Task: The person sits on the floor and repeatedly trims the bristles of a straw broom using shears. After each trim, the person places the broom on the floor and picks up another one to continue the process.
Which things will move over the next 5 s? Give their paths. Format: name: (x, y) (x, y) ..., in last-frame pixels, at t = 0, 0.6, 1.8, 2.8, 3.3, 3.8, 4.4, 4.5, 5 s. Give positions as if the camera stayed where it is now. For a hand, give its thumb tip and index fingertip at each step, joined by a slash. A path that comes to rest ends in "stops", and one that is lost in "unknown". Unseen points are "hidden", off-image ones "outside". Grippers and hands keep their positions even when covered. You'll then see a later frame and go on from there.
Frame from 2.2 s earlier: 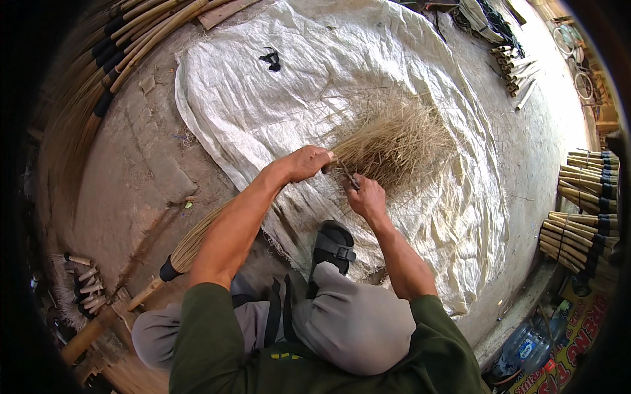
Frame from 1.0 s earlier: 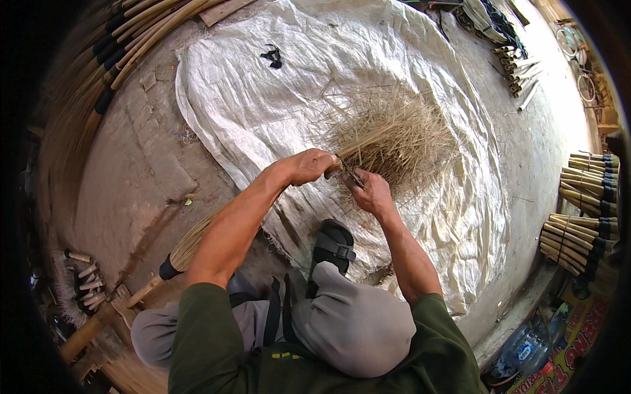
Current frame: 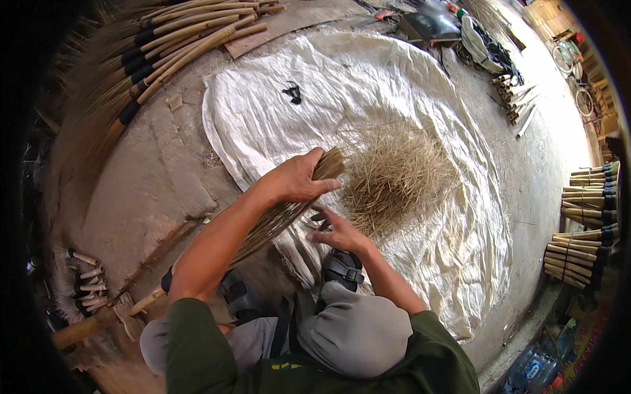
straw broom with bamboo handle and black binding: (258, 236) (229, 242) (89, 185) (78, 266) (78, 266) hidden hidden hidden hidden
straw broom with bamboo handle and black binding: (127, 114) (127, 114) (127, 114) (127, 114) (127, 114) (127, 114) (130, 115) (130, 119) (81, 165)
left hand: (340, 189)/(324, 165) (166, 308)/(151, 284) (119, 216)/(125, 216) (147, 240)/(138, 240) (140, 230)/(134, 233) (188, 145)/(179, 147) (192, 146)/(179, 149) (192, 145)/(179, 149) (183, 144)/(174, 147)
right hand: (308, 238)/(312, 209) (280, 200)/(270, 186) (204, 237)/(212, 226) (97, 258)/(92, 245) (171, 150)/(173, 145) (197, 105)/(197, 99) (186, 77)/(181, 66) (185, 83)/(181, 72) (155, 100)/(155, 89)

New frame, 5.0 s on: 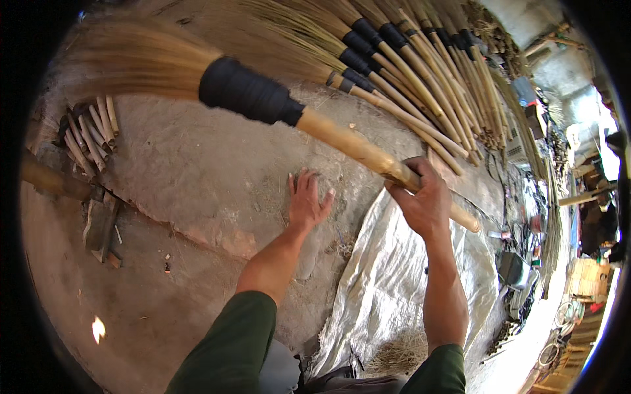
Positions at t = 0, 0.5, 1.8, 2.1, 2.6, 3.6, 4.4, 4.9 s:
straw broom with bamboo handle and black binding: (237, 87) (561, 163) (438, 332) (372, 325) (267, 312) (318, 332) (290, 323) (290, 322)
dark metal shears: (355, 360) (355, 360) (355, 360) (355, 360) (355, 360) (355, 360) (347, 355) (382, 362)
left hand: (328, 192)/(315, 177) (492, 246)/(464, 225) (424, 354)/(454, 310) (401, 339)/(410, 316) (319, 331)/(331, 317) (376, 345)/(375, 318) (395, 341)/(385, 330) (397, 338)/(386, 331)
right hand: (396, 184)/(405, 170) (426, 274)/(435, 270) (395, 344)/(399, 324) (386, 344)/(378, 329) (406, 333)/(395, 339) (374, 329)/(363, 326) (336, 360)/(352, 351) (376, 359)/(372, 361)

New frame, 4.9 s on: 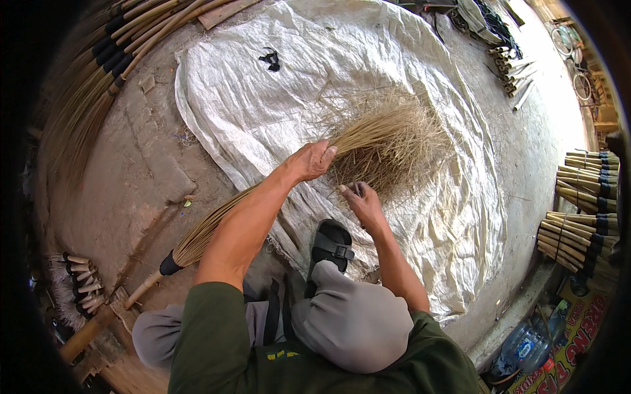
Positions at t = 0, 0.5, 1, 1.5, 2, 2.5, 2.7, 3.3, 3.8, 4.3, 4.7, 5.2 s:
dark metal shears: (356, 188) (360, 184) (357, 177) (354, 167) (354, 164) (351, 168) (353, 169) (354, 171) (350, 168) (353, 171) stops
left hand: (336, 149)/(324, 153) (336, 144)/(324, 152) (335, 143)/(322, 149) (335, 142)/(322, 149) (329, 135)/(321, 133) (336, 143)/(334, 145) (331, 142)/(327, 145) (335, 141)/(327, 151) (338, 145)/(330, 154) (336, 141)/(325, 156) (339, 145)/(331, 158) (336, 140)/(325, 158)
right hand: (345, 190)/(350, 196) (350, 189)/(361, 196) (349, 179)/(360, 186) (343, 168)/(357, 176) (343, 165)/(355, 173) (342, 171)/(357, 176) (343, 171)/(355, 179) (346, 171)/(355, 179) (340, 171)/(354, 174) (343, 173)/(354, 178) stops

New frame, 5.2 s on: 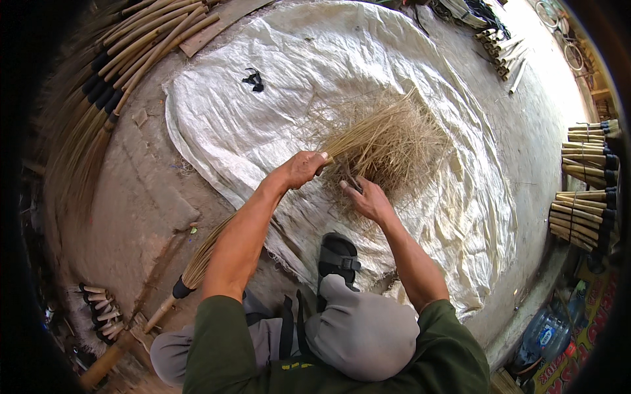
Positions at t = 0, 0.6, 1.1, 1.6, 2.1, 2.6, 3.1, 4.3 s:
left hand: (328, 154)/(320, 172) (327, 154)/(320, 172) (331, 160)/(328, 173) (326, 157)/(327, 159) (330, 162)/(324, 162) (332, 163)/(325, 166) (331, 161)/(328, 170) (333, 164)/(330, 173)

